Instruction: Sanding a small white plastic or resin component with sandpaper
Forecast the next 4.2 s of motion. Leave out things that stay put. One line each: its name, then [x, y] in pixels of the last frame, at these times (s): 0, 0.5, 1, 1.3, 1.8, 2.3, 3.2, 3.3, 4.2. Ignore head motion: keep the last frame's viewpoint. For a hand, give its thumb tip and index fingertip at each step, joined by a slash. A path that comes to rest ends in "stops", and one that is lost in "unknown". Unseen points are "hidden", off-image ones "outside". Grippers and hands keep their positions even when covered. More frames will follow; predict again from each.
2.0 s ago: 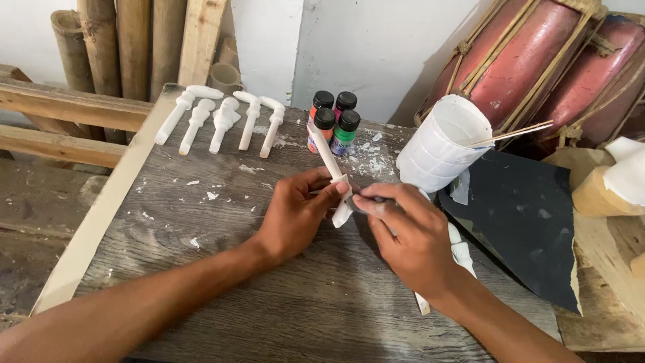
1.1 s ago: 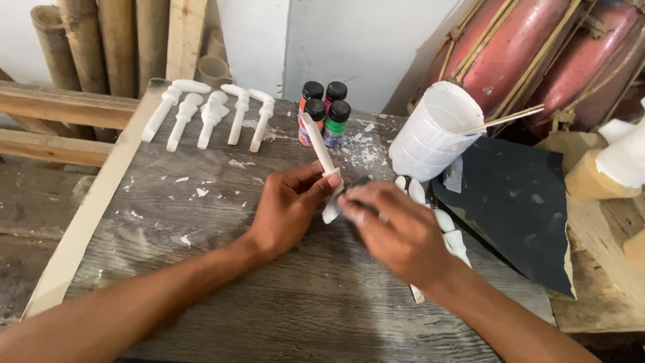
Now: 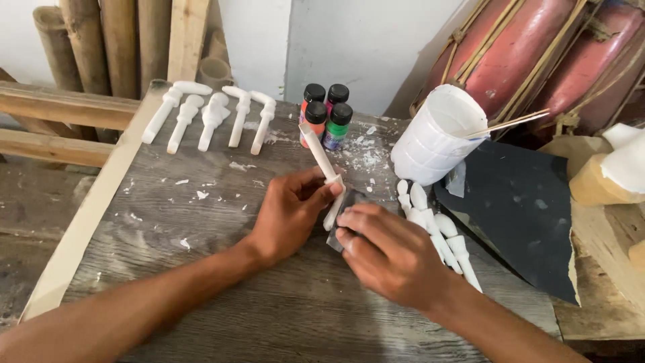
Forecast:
small gray sandpaper piece: [344, 217] [345, 215] [346, 217] [348, 219] [347, 226] [349, 227] [357, 221] [347, 227] [355, 220]
left hand: [338, 184]/[329, 201] [341, 183]/[339, 193] [342, 183]/[344, 189] [343, 187]/[344, 185] [342, 188]/[346, 185] [346, 185]/[343, 195] [346, 189]/[348, 189] [346, 190]/[348, 191] [348, 190]/[342, 200]
right hand: [337, 234]/[358, 248] [341, 229]/[356, 244] [342, 235]/[354, 245] [341, 236]/[352, 243] [335, 250]/[348, 249] [348, 237]/[361, 248] [356, 219]/[366, 226] [341, 240]/[354, 242] [358, 214]/[366, 226]

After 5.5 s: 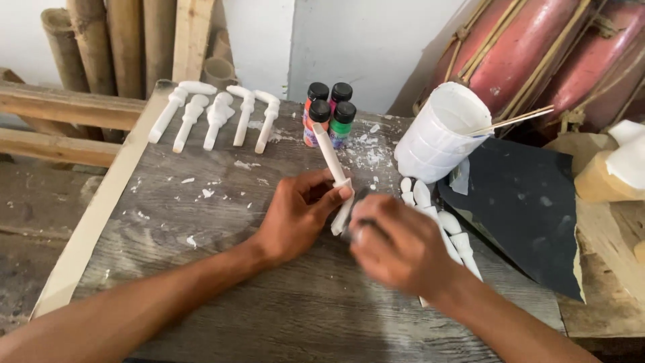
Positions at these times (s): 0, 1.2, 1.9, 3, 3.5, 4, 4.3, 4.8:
small gray sandpaper piece: [355, 225] [372, 200] [347, 222] [344, 218] [344, 207] [351, 218] [349, 217] [350, 228]
left hand: [347, 191]/[350, 194] [342, 183]/[348, 178] [345, 184]/[348, 181] [349, 189]/[352, 175] [343, 183]/[354, 168] [346, 189]/[356, 170] [343, 188]/[352, 171] [345, 183]/[355, 183]
right hand: [351, 228]/[360, 236] [381, 194]/[376, 203] [348, 238]/[346, 231] [340, 236]/[336, 232] [345, 220]/[343, 225] [349, 221]/[349, 224] [341, 228]/[343, 234] [342, 234]/[356, 236]

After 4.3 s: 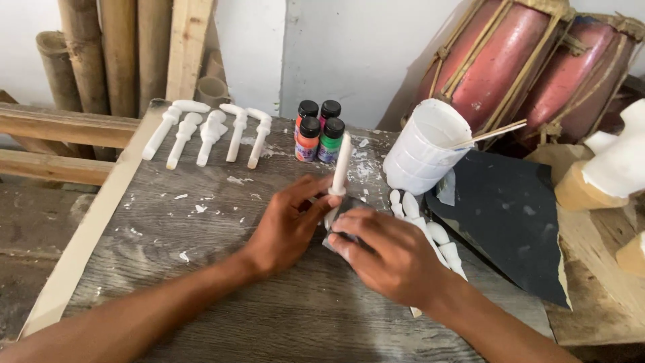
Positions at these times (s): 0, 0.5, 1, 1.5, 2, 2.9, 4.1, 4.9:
small gray sandpaper piece: [340, 228] [341, 238] [336, 229] [344, 218] [349, 212] [342, 228] [350, 214] [357, 212]
left hand: [334, 200]/[342, 184] [335, 195]/[345, 195] [337, 199]/[347, 195] [334, 196]/[343, 186] [335, 198]/[343, 186] [337, 198]/[347, 188] [338, 200]/[346, 197] [333, 196]/[340, 191]
right hand: [332, 238]/[334, 244] [333, 244]/[346, 246] [333, 231]/[337, 230] [341, 223]/[340, 226] [348, 217]/[345, 219] [343, 233]/[337, 233] [351, 214]/[342, 215] [351, 215]/[350, 217]

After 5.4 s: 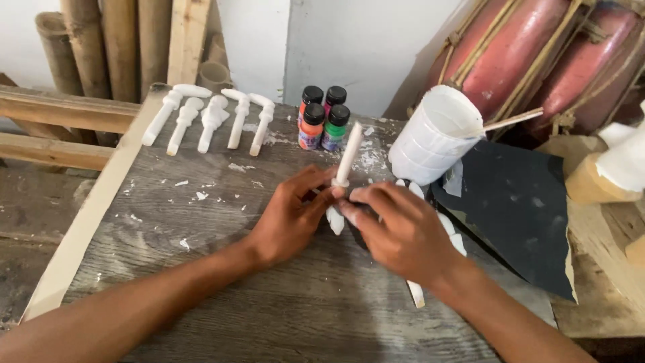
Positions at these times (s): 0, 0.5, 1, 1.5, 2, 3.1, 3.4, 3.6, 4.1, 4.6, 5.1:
small gray sandpaper piece: [353, 204] [350, 205] [353, 206] [351, 207] [347, 213] [354, 204] [348, 209] [339, 223] [348, 216] [345, 220] [339, 234]
left hand: [339, 189]/[346, 183] [342, 194]/[348, 191] [344, 192]/[351, 186] [342, 194]/[348, 193] [344, 191]/[346, 200] [342, 185]/[344, 194] [340, 183]/[346, 180] [342, 187]/[348, 182] [340, 185]/[351, 180] [342, 189]/[348, 194] [342, 188]/[349, 188]
right hand: [352, 209]/[347, 211] [349, 208]/[345, 205] [347, 211]/[347, 208] [350, 210]/[343, 206] [351, 214]/[342, 214] [359, 204]/[346, 206] [356, 212]/[341, 210] [348, 231]/[333, 224] [350, 218]/[337, 214] [342, 223]/[340, 219] [338, 238]/[337, 237]

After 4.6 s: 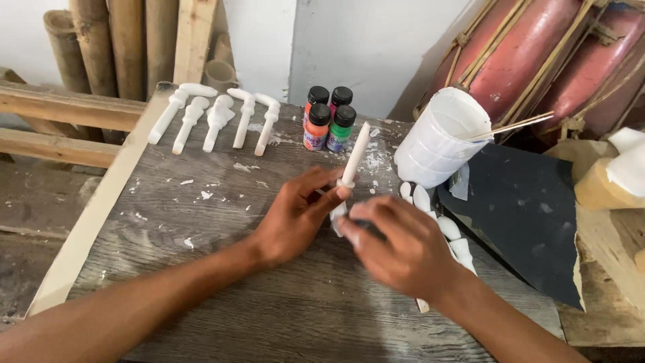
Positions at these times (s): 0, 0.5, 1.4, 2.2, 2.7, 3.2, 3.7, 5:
small gray sandpaper piece: [350, 223] [344, 236] [353, 211] [356, 205] [348, 217] [338, 232] [351, 216] [360, 203]
left hand: [347, 191]/[353, 196] [347, 190]/[353, 190] [345, 190]/[354, 191] [347, 190]/[356, 192] [345, 187]/[348, 203] [344, 191]/[354, 171] [344, 190]/[354, 168] [347, 191]/[356, 175]
right hand: [346, 226]/[345, 222] [342, 241]/[341, 240] [359, 216]/[350, 220] [362, 211]/[350, 210] [347, 221]/[343, 218] [340, 235]/[341, 240] [352, 224]/[348, 229] [360, 210]/[363, 216]

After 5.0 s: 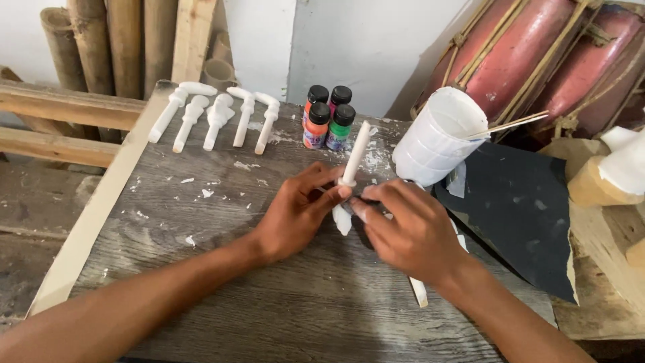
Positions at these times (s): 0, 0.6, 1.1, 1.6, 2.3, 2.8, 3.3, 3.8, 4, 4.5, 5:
white carved piece with stem: [348, 178] [347, 178] [348, 179] [348, 180] [350, 181] [350, 179] [348, 179] [350, 181] [350, 185] [350, 185] [337, 171]
small gray sandpaper piece: [361, 201] [353, 216] [359, 207] [358, 202] [349, 218] [350, 220] [359, 201] [358, 208] [346, 224] [356, 209] [386, 183]
left hand: [348, 189]/[357, 173] [345, 189]/[354, 178] [346, 188]/[353, 178] [346, 190]/[353, 170] [349, 191]/[359, 177] [346, 188]/[355, 171] [347, 187]/[355, 171] [350, 190]/[358, 176] [350, 194]/[357, 178] [351, 190]/[356, 184] [345, 185]/[341, 163]
right hand: [361, 207]/[364, 213] [351, 220]/[352, 228] [358, 213]/[358, 219] [361, 206]/[357, 211] [352, 222]/[351, 226] [353, 224]/[351, 231] [360, 206]/[358, 210] [356, 211]/[357, 220] [347, 225]/[347, 229] [357, 212]/[354, 217] [377, 192]/[371, 195]

